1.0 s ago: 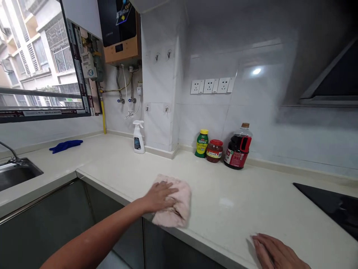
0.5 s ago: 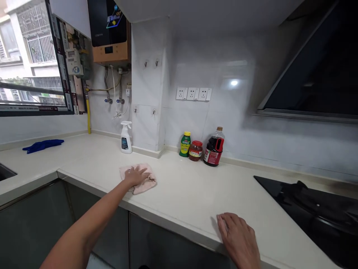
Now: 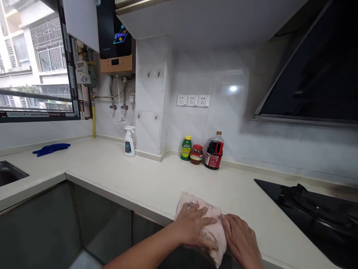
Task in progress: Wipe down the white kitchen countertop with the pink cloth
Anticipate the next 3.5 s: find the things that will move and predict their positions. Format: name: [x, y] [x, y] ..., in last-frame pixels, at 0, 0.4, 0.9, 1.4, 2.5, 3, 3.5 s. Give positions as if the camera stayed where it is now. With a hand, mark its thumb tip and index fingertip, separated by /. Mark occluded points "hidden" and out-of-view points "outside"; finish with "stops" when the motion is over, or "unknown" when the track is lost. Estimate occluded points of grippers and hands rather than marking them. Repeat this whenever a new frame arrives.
pink cloth: [202, 224] [167, 216] [114, 192] [179, 219] [224, 235] outside [277, 259]
left hand: [219, 251]/[216, 221] [163, 236]/[169, 210] [110, 205]/[118, 189] [181, 242]/[182, 213] [175, 199]/[174, 194] stops
right hand: [225, 223]/[221, 219] [227, 227]/[222, 219] [224, 222]/[222, 219] [234, 222]/[228, 216] [213, 254]/[210, 221] outside/[323, 260] outside/[262, 235]

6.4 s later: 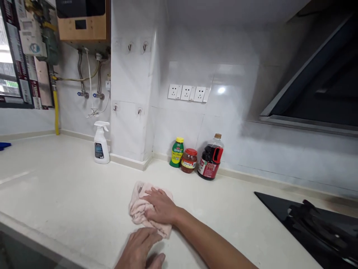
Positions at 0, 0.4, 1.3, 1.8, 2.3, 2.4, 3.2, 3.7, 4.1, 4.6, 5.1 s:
pink cloth: [150, 208] [221, 209] [170, 240] [258, 258] outside outside outside outside outside outside outside
right hand: [145, 214]/[141, 198] [217, 206]/[219, 198] [157, 253]/[160, 222] [252, 255]/[251, 237] outside outside outside outside outside outside outside

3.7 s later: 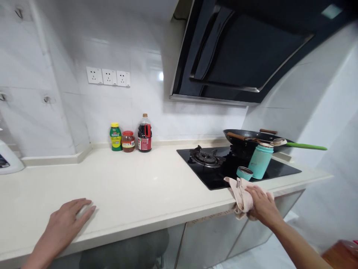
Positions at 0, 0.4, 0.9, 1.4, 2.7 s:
pink cloth: [246, 197] [211, 202] [118, 229] [140, 222] [118, 232]
left hand: [91, 208]/[90, 204] [94, 210]/[94, 204] [93, 208]/[92, 208] [85, 210]/[88, 207] [138, 263]/[133, 215]
right hand: [253, 208]/[246, 192] [217, 216]/[210, 199] [121, 249]/[114, 222] [155, 235]/[143, 216] [176, 193]/[175, 190]

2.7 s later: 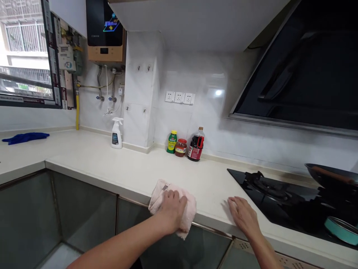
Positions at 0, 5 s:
pink cloth: [173, 207] [166, 160]
left hand: [186, 237]/[185, 201] [173, 160]/[170, 156]

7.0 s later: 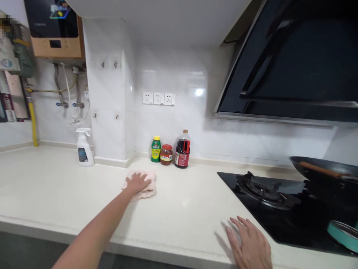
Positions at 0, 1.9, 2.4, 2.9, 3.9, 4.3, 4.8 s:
pink cloth: [140, 185] [225, 211] [222, 180] [237, 197] [295, 244] [222, 236] outside
left hand: [150, 181]/[147, 176] [191, 263]/[193, 242] unknown
right hand: [228, 233]/[231, 221] [218, 198]/[215, 194] [215, 176]/[220, 174] [229, 193]/[233, 187] [300, 238]/[304, 238] [224, 230]/[227, 225] outside

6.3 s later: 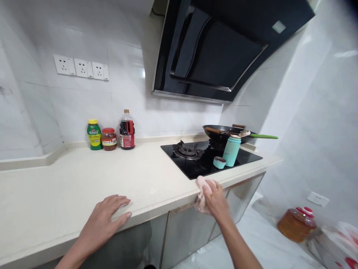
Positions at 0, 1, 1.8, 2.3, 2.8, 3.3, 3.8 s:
pink cloth: [205, 195] [137, 229] [165, 216] outside [140, 214] [159, 205] [143, 218]
left hand: [128, 214]/[129, 202] [128, 209]/[130, 205] [124, 203]/[128, 200] [35, 230]/[62, 218] [115, 243]/[119, 217] [183, 222]/[173, 198] [150, 225]/[153, 211]
right hand: [205, 187]/[204, 181] [129, 229]/[131, 209] [158, 212]/[166, 197] [81, 255]/[77, 234] [154, 193]/[151, 190] [187, 179]/[185, 179] [189, 184]/[185, 184]

